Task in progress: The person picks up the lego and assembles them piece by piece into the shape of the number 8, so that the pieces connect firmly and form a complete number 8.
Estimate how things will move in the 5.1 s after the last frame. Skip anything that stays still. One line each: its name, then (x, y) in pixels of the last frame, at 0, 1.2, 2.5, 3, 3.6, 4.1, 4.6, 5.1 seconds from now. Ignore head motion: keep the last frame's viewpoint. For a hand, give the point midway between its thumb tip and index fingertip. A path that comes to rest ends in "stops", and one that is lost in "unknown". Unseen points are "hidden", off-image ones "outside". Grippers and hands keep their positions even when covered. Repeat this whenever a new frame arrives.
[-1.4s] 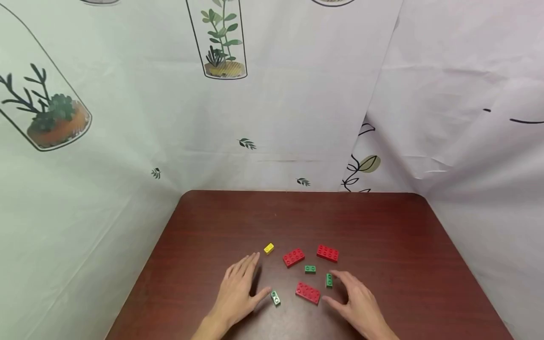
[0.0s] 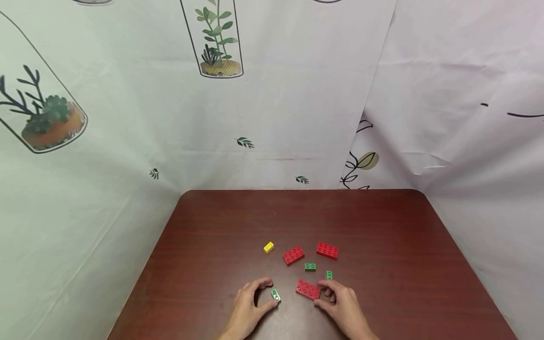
small green lego brick: (275, 296) (275, 295) (284, 286) (292, 287) (296, 289) stops
left hand: (271, 295) (274, 299) (282, 292) (291, 291) (296, 293) stops

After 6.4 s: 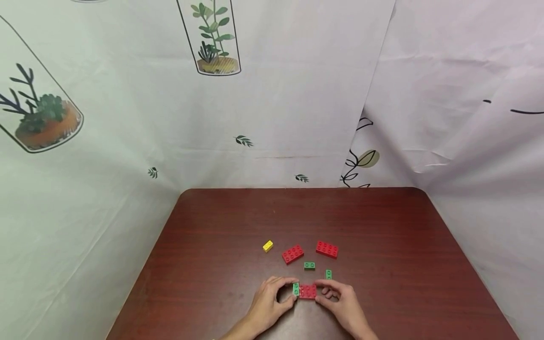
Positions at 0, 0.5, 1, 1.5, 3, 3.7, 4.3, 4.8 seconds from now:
small green lego brick: (329, 275) (329, 275) (329, 275) (329, 275) (328, 276) (328, 276) (322, 279) (317, 283)
right hand: (311, 295) (319, 287) (332, 272) (331, 275) (325, 281) (325, 281) (319, 283) (314, 288)

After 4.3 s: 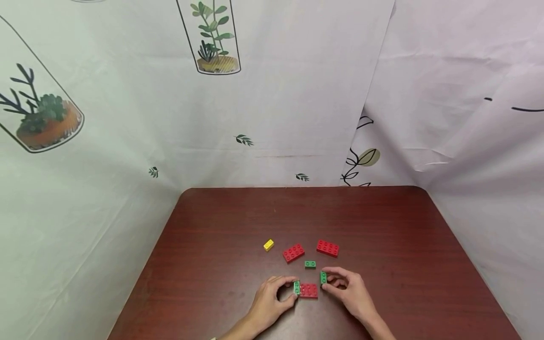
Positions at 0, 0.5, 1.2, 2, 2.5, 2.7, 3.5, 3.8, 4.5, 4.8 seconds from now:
small green lego brick: (323, 278) (318, 282) (315, 287) stops
right hand: (320, 282) (315, 287) (311, 291) (310, 293) (310, 293) (310, 293) (310, 296) (310, 296) (311, 293) (322, 277)

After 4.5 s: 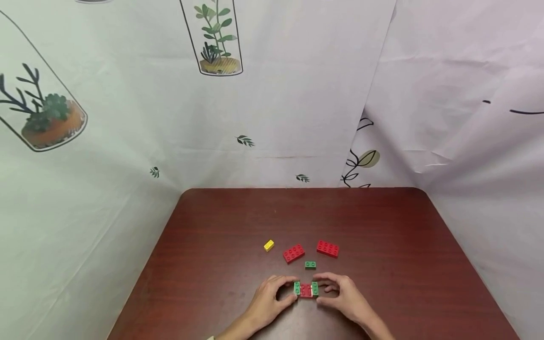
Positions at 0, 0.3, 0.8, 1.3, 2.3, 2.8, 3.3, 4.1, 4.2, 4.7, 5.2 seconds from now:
red 2x4 lego brick: (327, 248) (327, 248) (327, 248) (327, 248) (329, 249) (329, 249) (327, 251) (317, 266) (316, 268) (310, 279) (308, 283)
right hand: (311, 293) (322, 277) (336, 253) (336, 254) (334, 255) (334, 255) (331, 256) (322, 271) (321, 273) (315, 283) (313, 288)

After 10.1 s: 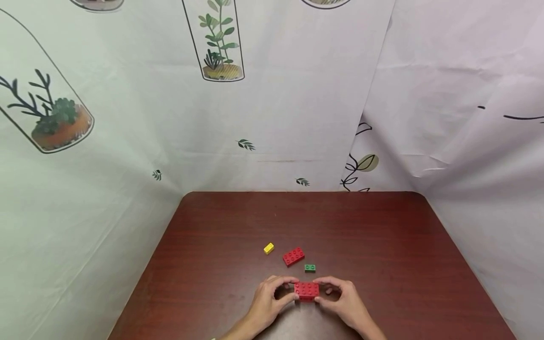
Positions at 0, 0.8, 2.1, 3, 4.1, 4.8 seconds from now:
red 2x4 lego brick: (307, 290) (306, 290) (302, 269) (302, 269) (299, 265) (299, 264)
left hand: (296, 293) (296, 294) (288, 264) (268, 249) stops
right hand: (310, 294) (310, 296) (308, 273) (308, 274) (304, 270) (304, 269)

